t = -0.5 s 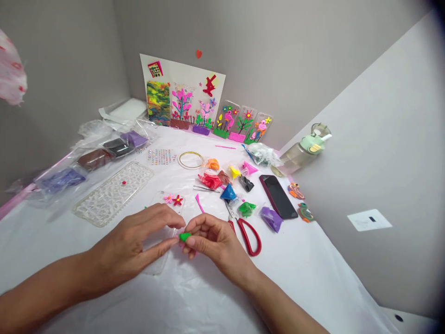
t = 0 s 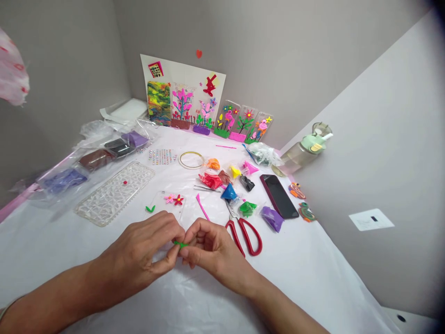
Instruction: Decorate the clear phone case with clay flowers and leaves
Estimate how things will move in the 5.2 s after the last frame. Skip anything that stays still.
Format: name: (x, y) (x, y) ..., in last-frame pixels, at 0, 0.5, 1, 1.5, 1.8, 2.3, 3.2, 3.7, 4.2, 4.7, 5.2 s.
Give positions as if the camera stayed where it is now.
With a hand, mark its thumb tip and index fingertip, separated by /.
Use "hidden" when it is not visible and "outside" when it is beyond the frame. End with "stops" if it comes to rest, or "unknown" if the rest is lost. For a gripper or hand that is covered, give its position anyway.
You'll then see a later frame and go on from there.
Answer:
left hand: (173, 236)/(176, 246) (141, 194)/(147, 190) (145, 198)/(132, 208) (154, 208)/(156, 205) (147, 202)/(144, 212) (154, 204)/(160, 201) (145, 198)/(143, 205) (148, 199)/(144, 203) (145, 199)/(145, 199) (144, 205)/(143, 207) (147, 213)/(140, 217)
right hand: (170, 265)/(185, 249) (172, 264)/(186, 247) (173, 266)/(186, 247) (175, 258)/(187, 245) (175, 258)/(187, 245) (175, 259)/(187, 246) (175, 258)/(187, 246) (174, 261)/(187, 247) (175, 260)/(187, 247) stops

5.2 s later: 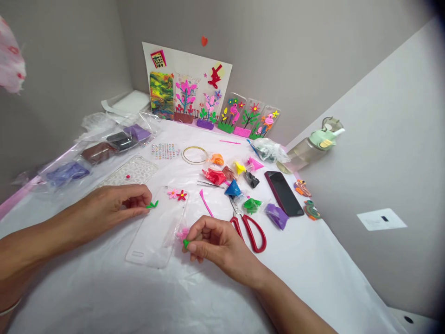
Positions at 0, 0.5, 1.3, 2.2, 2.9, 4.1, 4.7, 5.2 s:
lump of green clay: (186, 243) (185, 244) (186, 244) (186, 245) (186, 239) (188, 245) (187, 235) (181, 259)
green clay leaf cluster: (153, 205) (153, 205) (153, 206) (160, 213) hidden (160, 214) stops
left hand: (151, 207)/(143, 211) (152, 209)/(145, 212) (147, 200)/(152, 201) (159, 205)/(163, 210) (181, 238)/(187, 240) (166, 202)/(146, 222) (179, 233)/(182, 239) (172, 227)/(176, 234)
right hand: (178, 254)/(190, 244) (178, 255)/(190, 244) (179, 256)/(190, 245) (178, 255)/(189, 245) (179, 246)/(192, 236) (179, 255)/(189, 243) (177, 244)/(182, 238) (167, 283)/(182, 272)

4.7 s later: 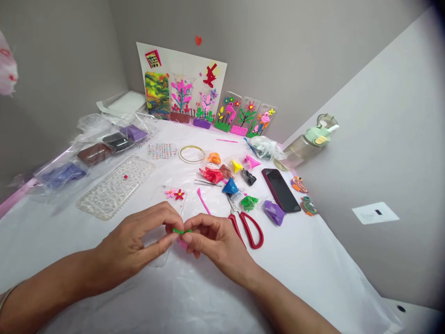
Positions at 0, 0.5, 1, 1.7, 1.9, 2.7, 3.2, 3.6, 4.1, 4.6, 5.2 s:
lump of green clay: (184, 233) (178, 255) (191, 233) (190, 238) (190, 238) (189, 238) (188, 238) (186, 241) (194, 237) (188, 248) (209, 214)
left hand: (176, 231)/(179, 237) (169, 225)/(173, 232) (155, 196)/(156, 196) (154, 220)/(155, 217) (153, 216)/(145, 222) (153, 222)/(154, 220) (153, 222)/(155, 219) (176, 247)/(181, 233) (182, 235)/(192, 235) (178, 239)/(184, 254) (147, 207)/(153, 201)
right hand: (173, 242)/(179, 236) (164, 279)/(179, 268) (188, 232)/(188, 240) (188, 236)/(188, 244) (187, 236)/(187, 243) (187, 237)/(186, 244) (187, 237)/(185, 244) (186, 240)/(179, 251) (180, 258)/(187, 221) (174, 272)/(176, 218) (206, 211)/(201, 209)

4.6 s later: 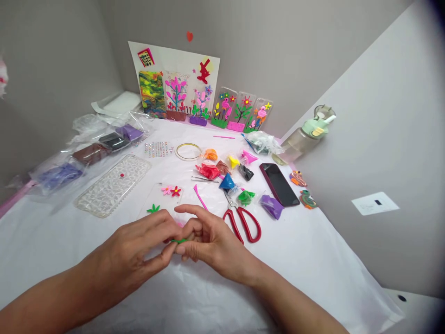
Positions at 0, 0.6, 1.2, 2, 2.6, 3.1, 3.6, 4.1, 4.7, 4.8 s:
lump of green clay: (181, 241) (202, 207) (227, 194) (210, 210) (197, 223) (197, 223) hidden hidden hidden hidden
left hand: (171, 233)/(177, 247) (141, 203)/(149, 197) (133, 196)/(125, 212) (147, 202)/(150, 203) (150, 204)/(147, 209) (150, 205)/(150, 209) (155, 208)/(156, 211) (154, 207)/(156, 206) stops
right hand: (166, 264)/(171, 213) (198, 204)/(195, 204) (228, 180)/(223, 190) (207, 198)/(204, 200) (183, 229)/(187, 232) stops

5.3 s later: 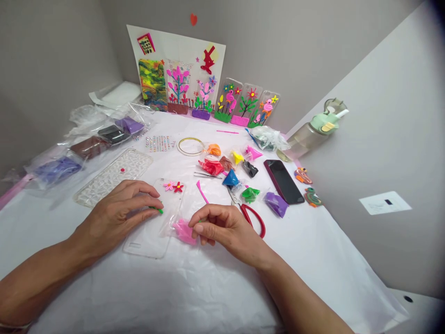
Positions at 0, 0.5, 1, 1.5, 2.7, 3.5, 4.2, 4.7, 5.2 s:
small bag of green clay: (250, 194) (250, 194) (250, 194) (250, 194) (234, 196) (211, 196) (197, 216) (194, 218) (205, 215)
lump of green clay: hidden hidden (201, 221) (202, 214) (196, 196) (197, 206) (193, 211) hidden hidden
left hand: (156, 208)/(162, 210) (156, 209)/(162, 209) (155, 208)/(157, 212) (158, 211)/(158, 201) (197, 198)/(201, 196) (197, 207)/(198, 206) (200, 213)/(198, 208) (196, 218)/(195, 217) (203, 214)/(190, 211)
right hand: (186, 229)/(192, 233) (186, 229)/(192, 234) (186, 228)/(190, 234) (190, 222)/(196, 210) (234, 203)/(231, 173) (209, 203)/(209, 189) (199, 218)/(198, 197) (197, 230)/(187, 211) (204, 208)/(202, 198)

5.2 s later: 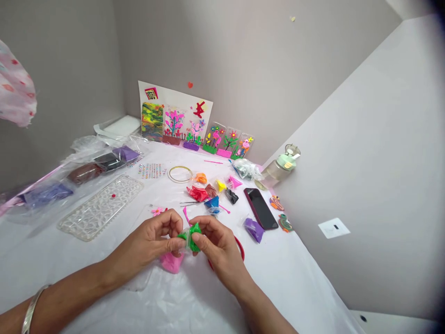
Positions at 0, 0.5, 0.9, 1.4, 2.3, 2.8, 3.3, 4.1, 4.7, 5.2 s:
small bag of green clay: (191, 238) (194, 231) (193, 231) (192, 230) (194, 232) (231, 215) (226, 209) stops
small red bead: (113, 196) (113, 196) (113, 196) (113, 196) (113, 196) hidden hidden (173, 243) (176, 249) hidden
left hand: (189, 239)/(177, 236) (187, 231)/(185, 235) (184, 232)/(180, 239) (182, 224)/(177, 223) (177, 216)/(178, 215) (129, 192)/(129, 195) unknown
right hand: (190, 232)/(189, 223) (193, 225)/(195, 222) (191, 229)/(194, 225) (196, 233)/(196, 230) (199, 229)/(201, 225) (233, 210)/(228, 203) (229, 207)/(229, 199) (179, 247)/(166, 239) (176, 252)/(169, 254) (187, 237)/(188, 245)

